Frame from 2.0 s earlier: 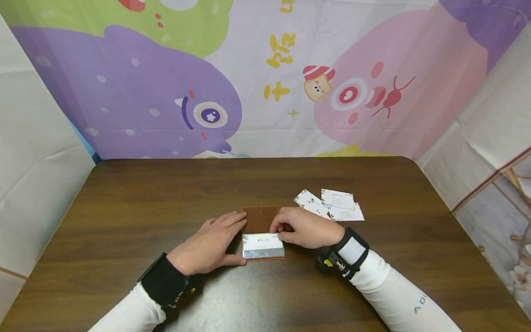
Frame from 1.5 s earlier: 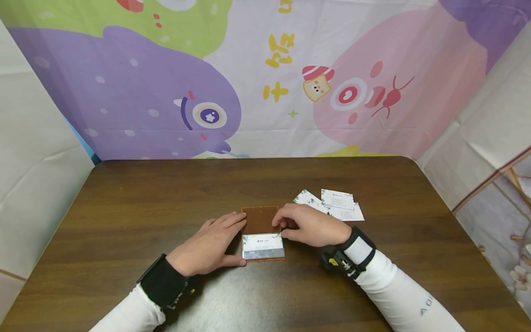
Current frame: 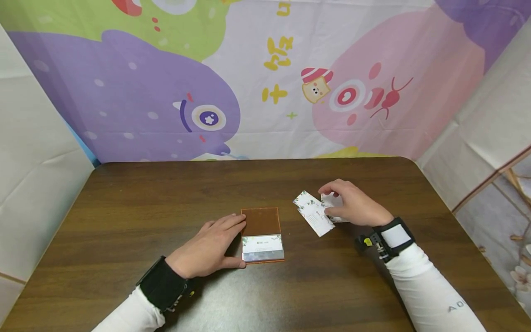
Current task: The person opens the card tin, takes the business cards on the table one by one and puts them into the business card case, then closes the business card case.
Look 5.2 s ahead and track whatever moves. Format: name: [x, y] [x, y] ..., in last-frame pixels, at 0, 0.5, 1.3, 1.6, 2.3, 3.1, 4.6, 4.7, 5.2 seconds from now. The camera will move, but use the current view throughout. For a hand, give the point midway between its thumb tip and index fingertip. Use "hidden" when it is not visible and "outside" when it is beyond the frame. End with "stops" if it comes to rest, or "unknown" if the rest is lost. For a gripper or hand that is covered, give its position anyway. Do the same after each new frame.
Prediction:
white floral business card: [332, 200] [332, 200] [337, 201] [338, 202] [340, 202] [333, 199] [290, 207] [288, 208] [275, 215]
right hand: [317, 201] [330, 198] [336, 200] [337, 201] [338, 198] [334, 191] [295, 197] [292, 198] [280, 204]

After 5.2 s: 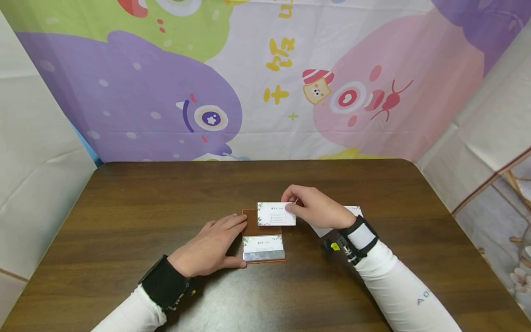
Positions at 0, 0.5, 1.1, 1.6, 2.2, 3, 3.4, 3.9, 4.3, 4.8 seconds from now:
white floral business card: [276, 214] [267, 222] [263, 230] [263, 237] [264, 242] stops
right hand: [281, 204] [272, 211] [267, 219] [267, 223] [268, 229] [268, 235] [269, 235] [279, 227] [292, 221] [312, 214]

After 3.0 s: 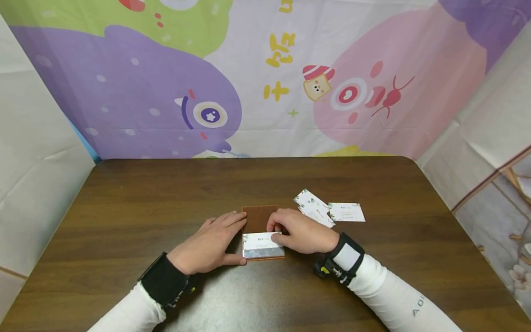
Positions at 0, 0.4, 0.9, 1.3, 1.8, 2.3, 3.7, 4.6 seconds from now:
right hand: [268, 232] [268, 233] [279, 225] [292, 219] [312, 211] [328, 209] [345, 208] [336, 196]

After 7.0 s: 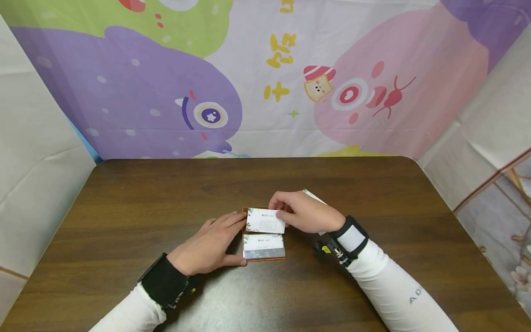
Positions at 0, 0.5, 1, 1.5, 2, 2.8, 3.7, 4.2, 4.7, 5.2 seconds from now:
white floral business card: [265, 220] [263, 227] [264, 231] [263, 237] [263, 240] stops
right hand: [270, 211] [267, 216] [267, 220] [267, 225] [267, 228] [267, 232] [286, 217] [300, 211] [310, 212] [312, 215]

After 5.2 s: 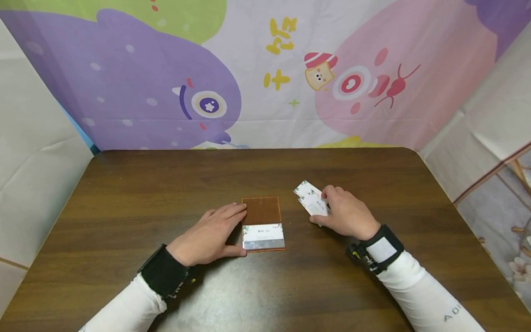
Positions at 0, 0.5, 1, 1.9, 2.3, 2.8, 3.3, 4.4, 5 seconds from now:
white floral business card: [316, 207] [317, 206] [317, 205] [314, 202] [309, 197] [298, 196] [285, 199] [264, 210] [262, 217]
right hand: [312, 207] [315, 207] [315, 207] [316, 194] [313, 191] [303, 190] [292, 192] [272, 200] [269, 206]

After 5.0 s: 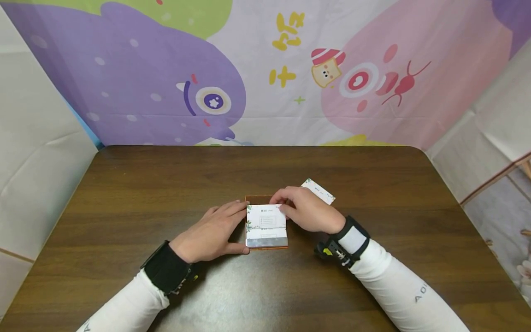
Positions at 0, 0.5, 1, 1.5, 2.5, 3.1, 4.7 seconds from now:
white floral business card: [266, 217] [266, 219] [266, 224] [267, 228] stops
right hand: [272, 204] [271, 207] [272, 211] [273, 215] [272, 222] [272, 222] [303, 194]

